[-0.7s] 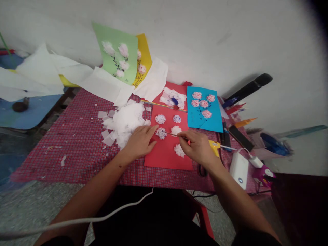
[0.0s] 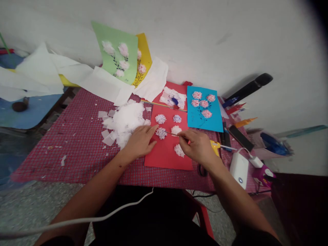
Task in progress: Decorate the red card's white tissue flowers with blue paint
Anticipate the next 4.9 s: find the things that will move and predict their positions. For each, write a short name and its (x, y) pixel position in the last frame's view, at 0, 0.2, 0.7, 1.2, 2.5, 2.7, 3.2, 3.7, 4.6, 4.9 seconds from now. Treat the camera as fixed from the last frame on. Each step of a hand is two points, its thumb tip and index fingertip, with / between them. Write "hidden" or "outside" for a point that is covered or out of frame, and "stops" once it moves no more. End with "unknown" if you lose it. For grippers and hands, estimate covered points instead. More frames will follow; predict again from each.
thin wooden paint stick: (173, 135) (172, 135) (171, 135) (171, 135) (173, 135) (173, 135) (172, 135) (183, 125) (182, 103) (191, 113)
right hand: (182, 138)/(178, 139) (181, 138)/(177, 139) (177, 137)/(175, 140) (177, 137)/(175, 139) (182, 139)/(177, 137) (182, 139)/(177, 138) (180, 139)/(176, 138) (190, 127)/(185, 126) (189, 106)/(185, 104) (199, 116)/(196, 115)

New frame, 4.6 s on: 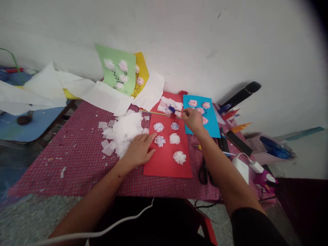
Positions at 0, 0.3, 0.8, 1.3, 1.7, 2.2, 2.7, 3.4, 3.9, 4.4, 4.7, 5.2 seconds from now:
thin wooden paint stick: (178, 111) (187, 120) (173, 146) (170, 145) (170, 142) (170, 144) (168, 142) (170, 143) stops
right hand: (185, 113)/(182, 112) (194, 123)/(191, 122) (183, 151)/(179, 150) (180, 151)/(175, 149) (179, 148)/(174, 146) (180, 149)/(175, 147) (176, 147)/(171, 146) (179, 149)/(174, 147) (177, 149)/(173, 148) (179, 148)/(174, 146) (180, 148)/(175, 147) (179, 150)/(174, 149)

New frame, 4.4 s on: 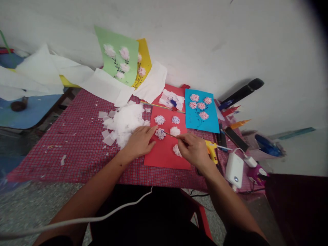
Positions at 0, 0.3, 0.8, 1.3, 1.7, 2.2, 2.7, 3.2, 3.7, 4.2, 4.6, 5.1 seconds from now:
right hand: (181, 141)/(176, 139) (181, 141)/(176, 139) (180, 142)/(176, 141) (182, 142)/(177, 140) (182, 141)/(177, 140) (182, 141)/(177, 140) (182, 139)/(178, 139) (184, 139)/(181, 138) (187, 139)/(183, 138) (183, 141)/(178, 140) (186, 142)/(181, 141) (183, 142)/(178, 140)

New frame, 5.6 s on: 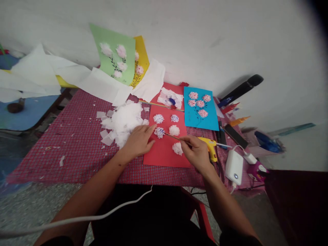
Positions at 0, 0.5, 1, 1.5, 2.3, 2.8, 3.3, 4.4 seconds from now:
thin wooden paint stick: (173, 137) (172, 137) (173, 139) (169, 140) (168, 139) (164, 135) (163, 134) (173, 118)
right hand: (183, 142)/(179, 141) (180, 142)/(176, 141) (182, 145)/(178, 144) (175, 146)/(171, 144) (174, 145)/(170, 143) (169, 139)/(166, 139) (168, 137)/(166, 137) (182, 117)/(180, 117)

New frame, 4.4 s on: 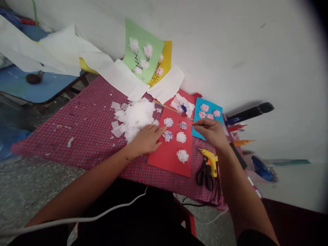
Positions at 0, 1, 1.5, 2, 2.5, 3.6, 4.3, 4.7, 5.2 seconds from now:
thin wooden paint stick: (186, 125) (175, 131) (175, 130) (178, 130) (178, 131) (176, 133) (175, 135) stops
right hand: (195, 126)/(192, 126) (185, 132)/(181, 133) (185, 132)/(179, 133) (187, 133)/(183, 133) (188, 133)/(183, 134) (186, 135)/(181, 137) (184, 139)/(180, 139) stops

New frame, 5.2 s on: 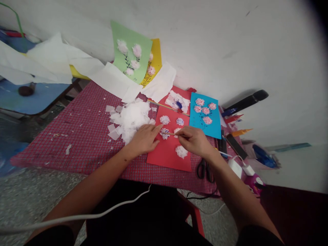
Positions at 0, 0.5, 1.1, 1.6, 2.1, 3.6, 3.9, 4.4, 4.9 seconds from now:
thin wooden paint stick: (171, 135) (172, 136) (188, 110) (185, 109) (181, 135) (174, 144) (175, 143) (181, 139) (178, 138)
right hand: (181, 136)/(176, 138) (181, 137)/(176, 139) (195, 114)/(191, 112) (192, 111)/(188, 110) (190, 141)/(187, 140) (182, 152)/(178, 151) (182, 151)/(179, 151) (188, 146)/(184, 145) (185, 144)/(181, 142)

